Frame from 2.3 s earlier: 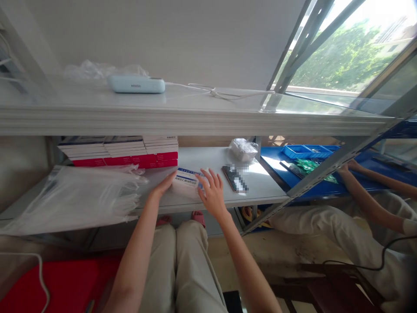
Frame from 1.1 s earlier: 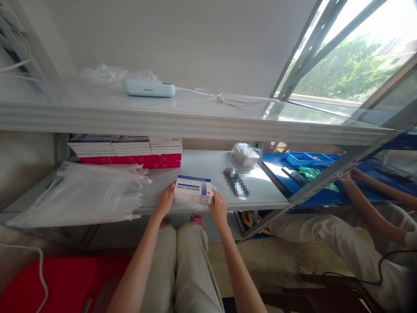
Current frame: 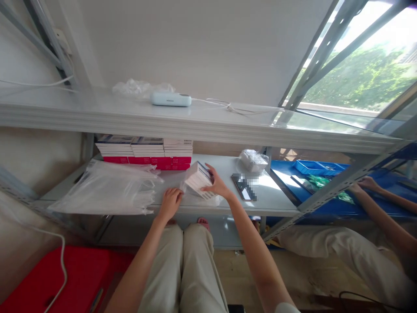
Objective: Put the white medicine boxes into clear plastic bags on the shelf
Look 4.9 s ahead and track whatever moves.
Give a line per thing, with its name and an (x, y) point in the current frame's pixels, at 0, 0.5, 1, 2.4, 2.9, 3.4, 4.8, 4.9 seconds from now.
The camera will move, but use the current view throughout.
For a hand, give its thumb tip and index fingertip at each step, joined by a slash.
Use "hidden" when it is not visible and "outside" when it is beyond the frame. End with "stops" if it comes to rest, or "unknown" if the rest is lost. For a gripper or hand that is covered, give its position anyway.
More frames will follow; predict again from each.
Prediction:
stack of white and blue medicine boxes: (199, 180) (197, 179) (199, 183) hidden hidden hidden (147, 140) (147, 140)
clear plastic bag: (194, 197) (206, 184) (206, 184) (206, 184) (206, 184) (206, 184) (194, 198) (189, 200)
left hand: (180, 195)/(184, 195) (198, 187)/(187, 164) (201, 190)/(193, 168) unknown
right hand: (201, 189)/(206, 164) (196, 193)/(211, 167) (195, 200)/(199, 177) unknown

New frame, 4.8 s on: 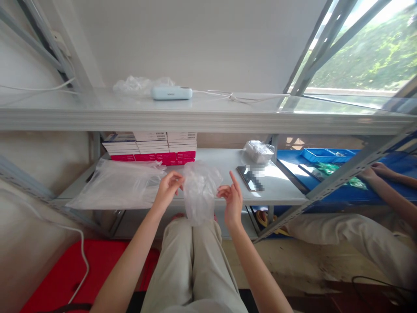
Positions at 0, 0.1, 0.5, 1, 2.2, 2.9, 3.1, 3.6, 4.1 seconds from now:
clear plastic bag: (200, 191) (196, 193) (195, 200) (200, 180) (205, 176) (202, 174) (202, 177) (205, 184) (203, 188)
left hand: (185, 179)/(181, 181) (182, 177)/(178, 179) (183, 174)/(180, 177) (184, 156)/(179, 157) (190, 184)/(188, 186) (192, 183)/(188, 186) (186, 184)/(182, 187) (184, 195)/(181, 195) (181, 199)/(178, 199)
right hand: (233, 184)/(231, 173) (238, 181)/(233, 171) (218, 176)/(214, 171) (219, 153)/(219, 146) (198, 147)/(196, 143) (215, 187)/(213, 191) (222, 182)/(222, 190) (236, 195)/(237, 197) (240, 201)/(243, 201)

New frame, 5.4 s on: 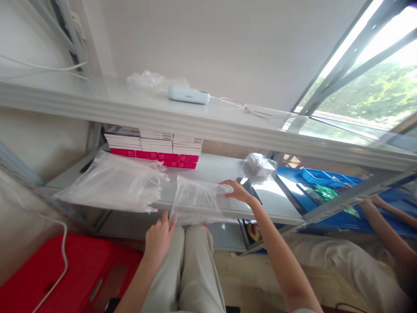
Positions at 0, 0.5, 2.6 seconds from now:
clear plastic bag: (197, 200) (201, 201) (114, 189)
left hand: (173, 219)/(168, 215) (182, 179)/(178, 181) (91, 207)/(83, 205)
right hand: (223, 193)/(220, 185) (228, 191)/(227, 192) (108, 155)/(111, 155)

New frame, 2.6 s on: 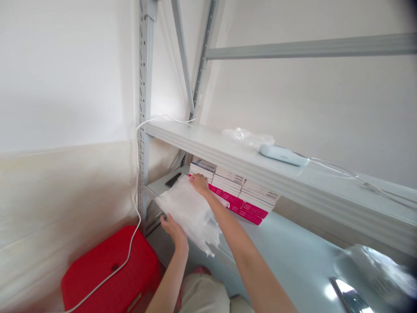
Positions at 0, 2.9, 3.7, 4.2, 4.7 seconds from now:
stack of white and blue medicine boxes: (378, 276) (336, 247) (283, 259) (283, 262) (284, 264)
clear plastic bag: (379, 270) (340, 245) (281, 262) (282, 253) (283, 257)
left hand: (170, 216)/(164, 211) (285, 236)/(290, 229) (286, 258)/(283, 254) (264, 232)/(261, 232) (261, 238)/(270, 234)
right hand: (191, 179)/(191, 179) (377, 280)/(377, 253) (288, 262)/(285, 250) (331, 277)/(320, 272) (321, 272)/(308, 263)

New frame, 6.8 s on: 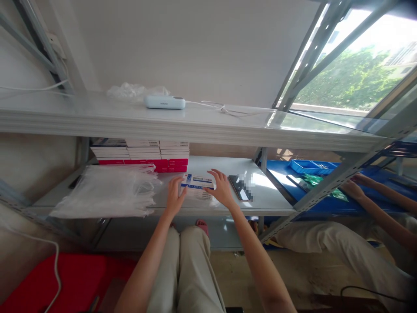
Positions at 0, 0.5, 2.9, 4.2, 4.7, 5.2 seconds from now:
stack of white and blue medicine boxes: (198, 186) (198, 186) hidden (107, 143) stops
clear plastic bag: (197, 198) (202, 197) (193, 183) (197, 185) (195, 182) (193, 180)
left hand: (185, 187)/(185, 180) (176, 181)/(183, 179) (93, 144)/(82, 138) (180, 172)/(175, 174) unknown
right hand: (206, 187)/(207, 174) (202, 191)/(199, 173) (139, 171)/(140, 165) (223, 174)/(220, 177) (227, 157)/(228, 156) (209, 189)/(206, 186)

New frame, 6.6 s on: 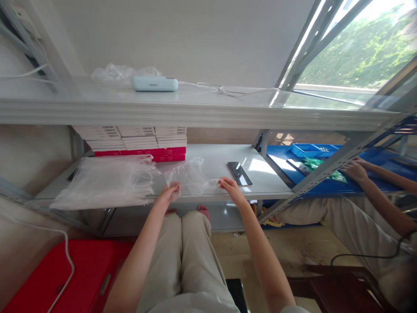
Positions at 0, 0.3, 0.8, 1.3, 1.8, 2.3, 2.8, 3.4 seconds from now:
left hand: (183, 184)/(180, 185) (184, 185)/(184, 179) (193, 192)/(193, 192) (186, 190)/(185, 186) (185, 189)/(184, 183) (187, 193)/(186, 185) (182, 190)/(179, 187) (176, 202)/(174, 194)
right hand: (220, 181)/(218, 184) (220, 185)/(218, 181) (211, 183)/(208, 187) (220, 181)/(220, 182) (216, 188)/(216, 181) (218, 181)/(218, 181) (220, 183)/(218, 184) (207, 193)/(205, 181)

